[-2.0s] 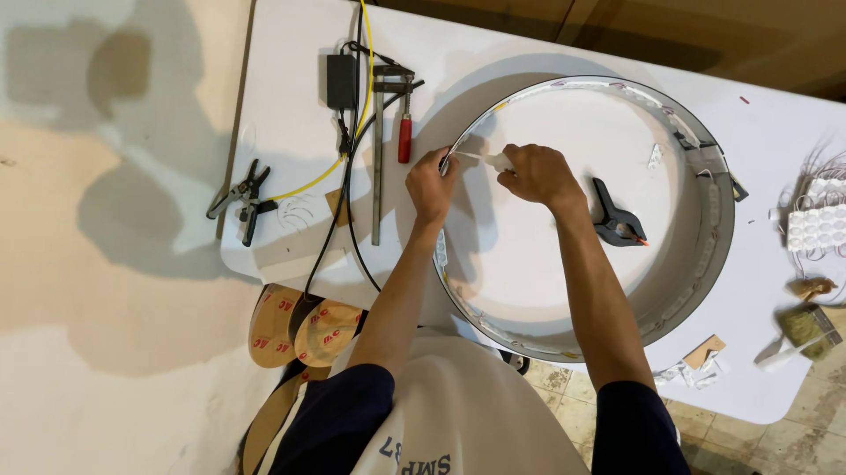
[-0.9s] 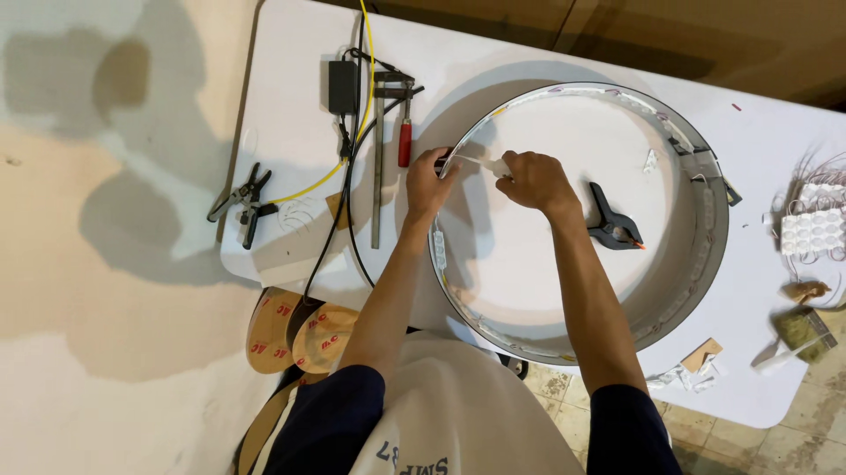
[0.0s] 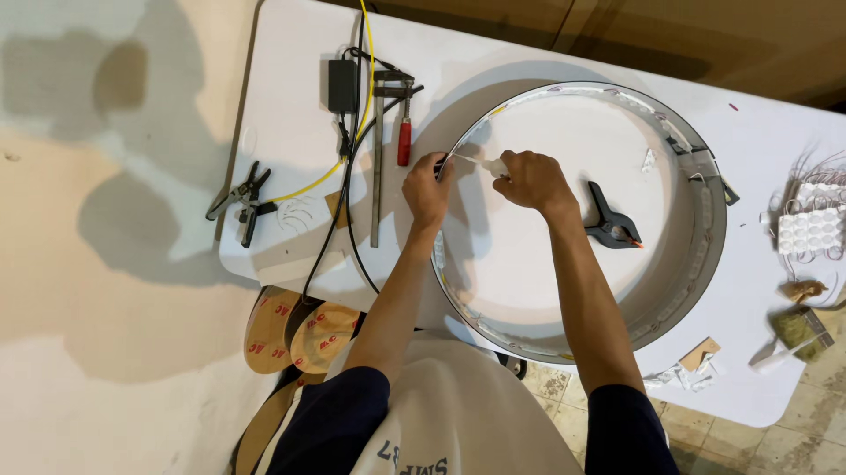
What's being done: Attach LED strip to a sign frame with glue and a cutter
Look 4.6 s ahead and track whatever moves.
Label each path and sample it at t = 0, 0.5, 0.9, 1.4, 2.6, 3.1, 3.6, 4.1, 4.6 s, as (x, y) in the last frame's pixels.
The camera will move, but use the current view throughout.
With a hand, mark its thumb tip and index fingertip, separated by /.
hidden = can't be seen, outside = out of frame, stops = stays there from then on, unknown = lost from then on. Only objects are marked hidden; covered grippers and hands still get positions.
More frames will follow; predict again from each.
round sign frame: (576, 222) (576, 222) (576, 222) (576, 222) (570, 232) (549, 216) (555, 232) (549, 200) (552, 213)
small white glue bottle: (496, 168) (541, 192) (605, 336) (708, 328) (687, 324) stops
left hand: (451, 160)/(446, 155) (451, 179)/(442, 161) (437, 224)/(431, 201) (453, 272)/(427, 235) (438, 264)/(425, 248) (436, 293)/(425, 279) (430, 302)/(414, 287) (422, 255)/(413, 241) (436, 285)/(434, 274)
right hand: (504, 183)/(506, 169) (540, 206)/(535, 187) (588, 337)/(605, 325) (692, 317)/(713, 323) (617, 375)/(632, 357) (630, 336)/(650, 318) (590, 364)/(649, 341) (625, 314)/(677, 290) (627, 336)/(653, 321)

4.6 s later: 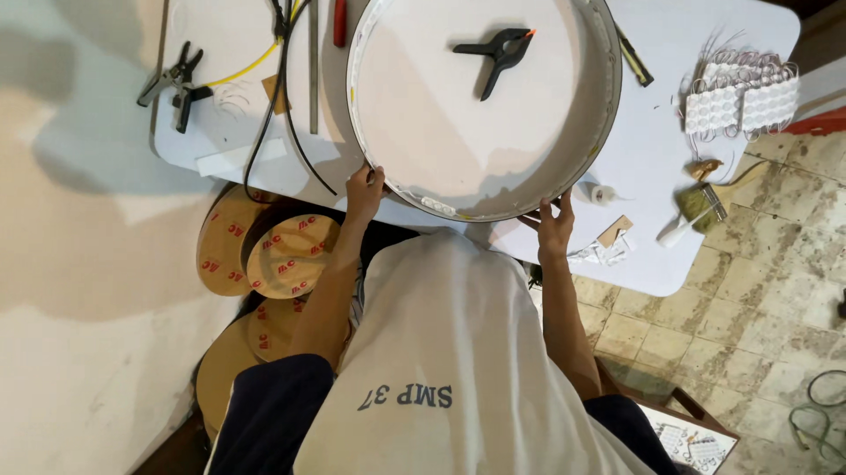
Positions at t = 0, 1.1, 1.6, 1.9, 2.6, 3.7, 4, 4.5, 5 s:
round sign frame: (484, 87) (492, 111) stops
white LED strip module: (438, 206) (438, 209) (442, 205) (449, 205) (449, 203) (455, 207) (450, 214) (445, 205) (440, 203)
left hand: (378, 167)/(377, 162) (372, 179)/(378, 164) (411, 155)/(419, 150) (416, 146)/(422, 138) (443, 201)/(445, 200) (442, 208)/(445, 200) (437, 217)/(442, 207) (438, 205)/(441, 203) (439, 202)/(439, 203)
right hand: (546, 196)/(571, 185) (447, 211)/(442, 205) (446, 206)/(444, 203) (449, 210)/(449, 202) (452, 209)/(446, 197) (477, 222)/(473, 217) (479, 223)/(473, 222) (453, 214)/(449, 204) (442, 212)/(442, 201)

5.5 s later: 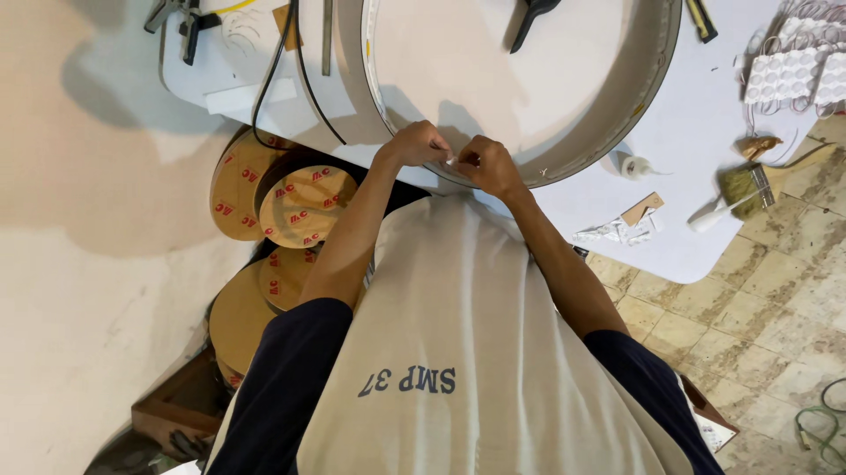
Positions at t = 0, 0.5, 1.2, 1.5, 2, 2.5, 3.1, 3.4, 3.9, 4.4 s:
left hand: (450, 159)/(452, 160) (450, 161)/(452, 162) (452, 158)/(458, 156) (453, 157)/(454, 155) (454, 160)/(454, 157) (449, 170)/(453, 160) (436, 164)/(440, 151) (429, 153)/(437, 149) (435, 162)/(434, 162) (428, 169)/(429, 162)
right hand: (460, 165)/(462, 163) (458, 165)/(456, 159) (455, 167)/(459, 162) (459, 165)/(461, 163) (487, 158)/(490, 161) (555, 223)/(563, 217) (459, 169)/(454, 166) (460, 170)/(460, 159) (458, 169)/(458, 165) (456, 176)/(458, 170)

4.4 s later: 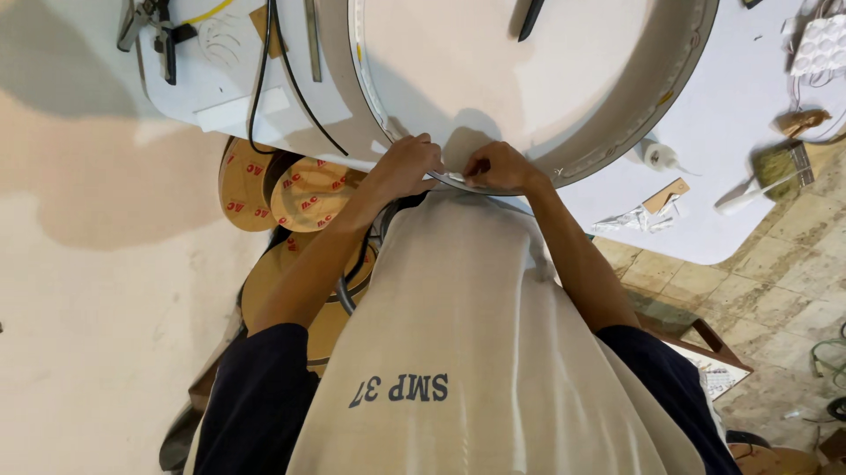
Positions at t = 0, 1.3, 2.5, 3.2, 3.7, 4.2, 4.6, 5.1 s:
left hand: (436, 182)/(436, 174) (438, 178)/(435, 173) (431, 186)/(431, 175) (430, 168)/(435, 165) (426, 148)/(433, 150) (436, 165)/(436, 164) (436, 173)/(434, 171) (435, 172)/(435, 171)
right hand: (466, 186)/(467, 177) (466, 182)/(463, 174) (463, 184)/(461, 178) (463, 181)/(462, 174) (473, 166)/(468, 161) (472, 167)/(467, 161) (466, 180)/(461, 171) (465, 184)/(464, 175)

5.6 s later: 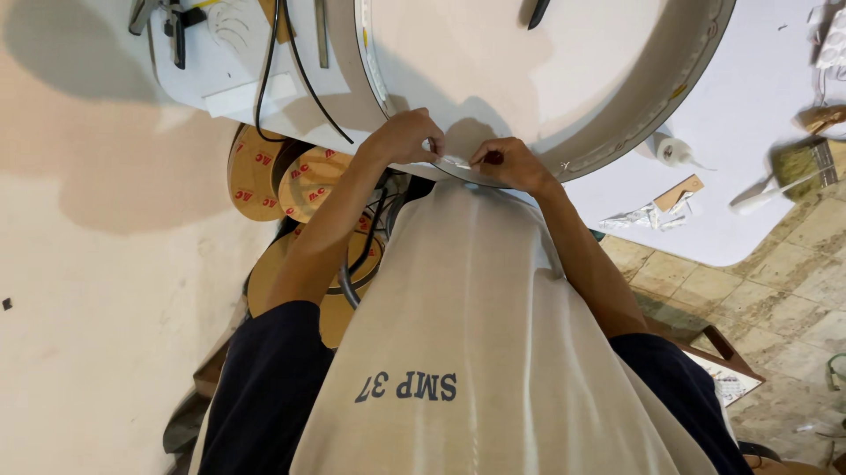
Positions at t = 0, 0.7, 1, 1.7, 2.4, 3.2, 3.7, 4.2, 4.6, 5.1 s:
white LED strip module: (459, 164) (455, 170) (452, 168) (453, 162) (439, 158) (474, 164) stops
left hand: (440, 163)/(439, 160) (434, 157)/(439, 164) (426, 164)/(438, 165) (438, 161)/(438, 158) (454, 158)/(450, 156) (417, 161)/(424, 160) (439, 166)/(444, 171) (418, 187)/(423, 182) (370, 225)/(374, 226) (418, 173)/(425, 176)
right hand: (473, 168)/(470, 164) (472, 174)/(466, 169) (474, 175)/(468, 168) (476, 168)/(468, 159) (452, 155)/(450, 154) (511, 181)/(505, 166) (708, 227)/(702, 228) (788, 155)/(798, 135) outside outside

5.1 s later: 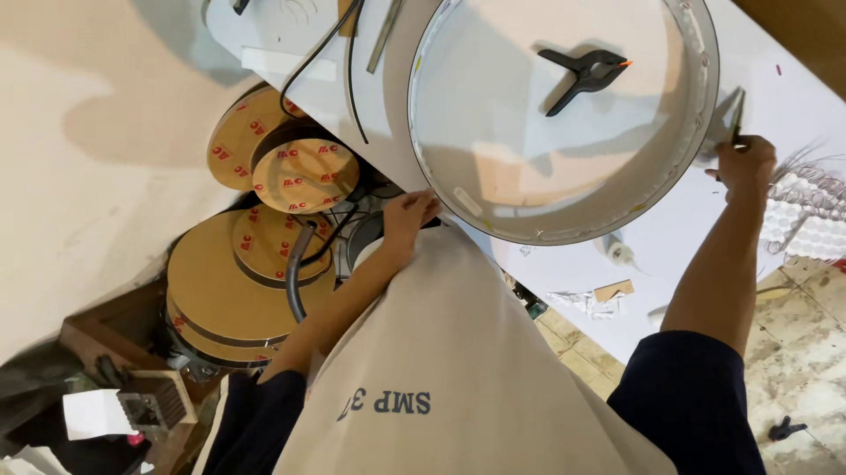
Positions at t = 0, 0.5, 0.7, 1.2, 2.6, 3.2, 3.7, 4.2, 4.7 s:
black and yellow cutter: (738, 119) (633, 147) (510, 180) (479, 179) (470, 182) stops
left hand: (431, 190)/(435, 196) (465, 182)/(460, 197) (462, 185)/(453, 182) (466, 196)/(451, 182) (447, 187)/(451, 181) (443, 188)/(453, 184) (442, 185)/(456, 175) (441, 178)/(436, 193) (445, 180)/(436, 196)
right hand: (716, 149)/(725, 140) (631, 166)/(630, 152) (518, 191)/(505, 181) (490, 184)/(477, 176) (489, 195)/(483, 184) (490, 194)/(482, 187) (489, 196)/(485, 193) stops

